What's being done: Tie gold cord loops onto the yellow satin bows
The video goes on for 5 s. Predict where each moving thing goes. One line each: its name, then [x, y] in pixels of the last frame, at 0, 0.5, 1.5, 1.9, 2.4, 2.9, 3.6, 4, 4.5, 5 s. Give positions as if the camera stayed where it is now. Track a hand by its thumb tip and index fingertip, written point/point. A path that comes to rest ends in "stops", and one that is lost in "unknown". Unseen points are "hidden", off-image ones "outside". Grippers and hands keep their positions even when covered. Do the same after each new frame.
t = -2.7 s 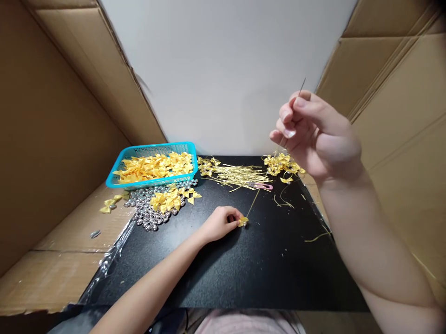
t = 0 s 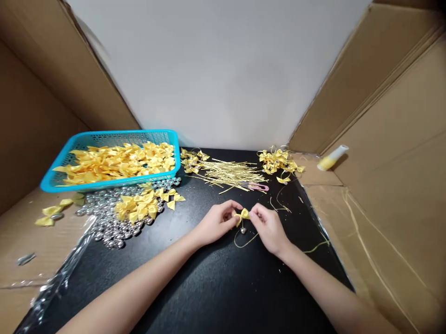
left hand: [241, 218]/[242, 214] [241, 218]/[242, 215] [242, 219]/[238, 222] [242, 219]/[237, 223] [242, 220]/[237, 223] [242, 220]/[240, 221] [245, 223]/[249, 222] stops
right hand: [249, 212]/[256, 224] [250, 215]/[255, 230] [249, 216]/[253, 230] [248, 216]/[253, 229] [248, 216]/[253, 230] [248, 217]/[250, 232] [247, 219]/[247, 232] [247, 218]/[251, 233] stops

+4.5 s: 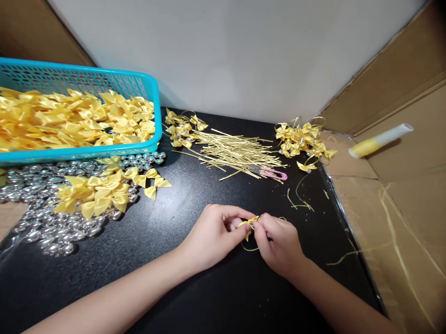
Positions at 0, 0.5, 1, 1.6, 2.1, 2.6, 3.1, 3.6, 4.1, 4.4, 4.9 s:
yellow satin bow: [249, 222] [249, 222] [247, 224] [243, 225] [243, 225] [244, 221] [247, 222] [250, 217] [253, 216] [259, 225] [300, 214]
small silver bell: hidden hidden hidden hidden hidden hidden hidden [251, 228] [252, 230] [252, 231] [288, 297]
needle with yellow thread: [250, 250] [251, 250] [251, 249] [250, 249] [250, 248] [251, 249] [251, 248] [252, 250] [254, 248] [261, 247] [295, 251]
left hand: [251, 228]/[258, 225] [248, 229]/[258, 226] [248, 229]/[258, 225] [245, 228]/[258, 229] [246, 229]/[258, 233] [249, 224]/[258, 223] [248, 225]/[258, 225] [248, 222]/[249, 217] [244, 225]/[244, 231] [246, 227]/[245, 232] [285, 198]/[291, 206]
right hand: [257, 221]/[262, 242] [258, 221]/[263, 241] [256, 221]/[262, 242] [254, 221]/[259, 242] [251, 224]/[252, 241] [256, 226]/[253, 240] [257, 223]/[256, 241] [260, 224]/[258, 237] [254, 220]/[261, 215] [261, 213]/[254, 218] [311, 208]/[298, 206]

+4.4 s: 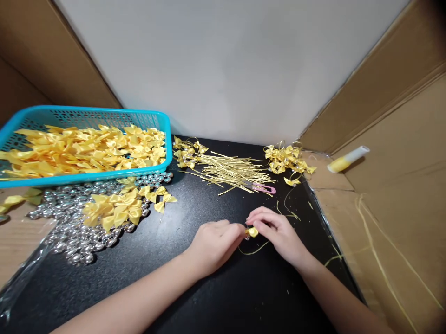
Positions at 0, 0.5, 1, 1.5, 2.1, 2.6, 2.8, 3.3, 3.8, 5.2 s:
yellow satin bow: [252, 232] [270, 212] [273, 149] [257, 148] [266, 170] [291, 191] [294, 197] [277, 210] [279, 223] [260, 194]
small silver bell: [247, 238] [265, 266] [252, 207] [236, 208] [256, 198] [282, 223] [280, 219] [274, 214] [274, 224] hidden
needle with yellow thread: [254, 251] [269, 237] [261, 174] [248, 169] [299, 153] [301, 166] [301, 167] [329, 172] [369, 178] [356, 143]
left hand: [241, 234]/[241, 239] [262, 203]/[265, 208] [255, 147]/[262, 151] [251, 147]/[258, 157] [253, 166]/[261, 172] [272, 193]/[292, 194] [276, 196]/[297, 198] [266, 206]/[281, 214] [266, 222]/[281, 228] [255, 192]/[260, 195]
right hand: [253, 221]/[248, 226] [273, 207]/[269, 208] [283, 124]/[270, 134] [260, 140]/[260, 149] [326, 105]/[315, 122] [313, 109]/[307, 124] [314, 110]/[308, 124] [409, 75]/[384, 96] outside [444, 85]/outside

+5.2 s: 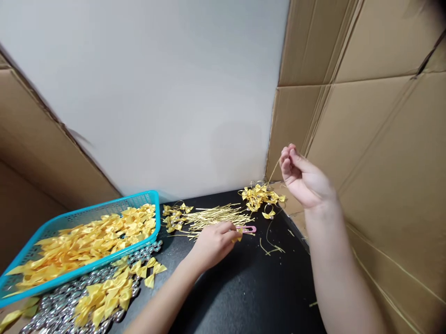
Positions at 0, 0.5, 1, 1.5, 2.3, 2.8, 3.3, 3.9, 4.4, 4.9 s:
yellow satin bow: [239, 238] [234, 252] [226, 283] [230, 320] [230, 295] [223, 300] [238, 294] outside outside outside
needle with yellow thread: [268, 185] [246, 211] hidden [208, 267] [222, 237] [224, 240] [217, 244] [222, 263] [212, 269] [207, 291]
left hand: [233, 237]/[240, 238] [232, 252]/[234, 256] [226, 288]/[229, 285] [237, 330]/[238, 321] [231, 306]/[232, 299] outside/[233, 314] outside/[243, 299] outside [211, 269]/[210, 260] [194, 243]/[194, 251]
right hand: [284, 150]/[291, 149] [284, 168]/[287, 159] [267, 214]/[272, 204] unknown

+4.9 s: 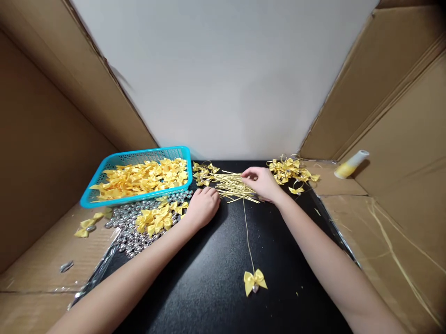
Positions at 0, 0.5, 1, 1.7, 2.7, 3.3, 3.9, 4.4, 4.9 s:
gold cord piece: hidden hidden hidden hidden [219, 196] [239, 240] [241, 258] [242, 254] [241, 252]
left hand: [219, 198]/[218, 204] [211, 195]/[212, 190] [219, 197]/[225, 205] [219, 198]/[218, 206] [216, 193]/[216, 191] [240, 236]/[235, 233] [245, 250]/[235, 246] [242, 246]/[233, 243] [241, 245]/[235, 246]
right hand: [242, 180]/[240, 180] [219, 196]/[222, 201] [234, 171]/[234, 171] [232, 197]/[235, 202] [222, 197]/[231, 195] [243, 244]/[250, 243] [246, 246]/[252, 251] [244, 249]/[251, 252] [242, 249]/[249, 252]

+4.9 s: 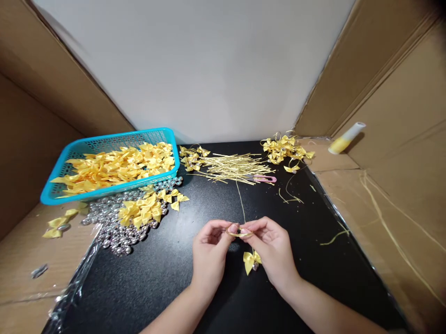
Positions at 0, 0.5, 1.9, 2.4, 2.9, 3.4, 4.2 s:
yellow satin bow: [252, 261] [256, 259] [256, 252] [259, 249] [260, 243] stops
gold cord piece: [239, 235] [260, 244] [261, 274] [263, 276] [265, 272] [263, 267] [262, 267]
left hand: [239, 228]/[233, 230] [244, 254]/[243, 246] [257, 254]/[259, 252] [263, 259]/[263, 261] [267, 253]/[265, 254] [266, 248]/[262, 249] [265, 249]/[263, 250]
right hand: [240, 232]/[248, 234] [264, 245]/[269, 234] [264, 257]/[267, 251] [268, 255]/[270, 256] [270, 247]/[273, 253] [268, 246]/[274, 247] [269, 246]/[271, 248]

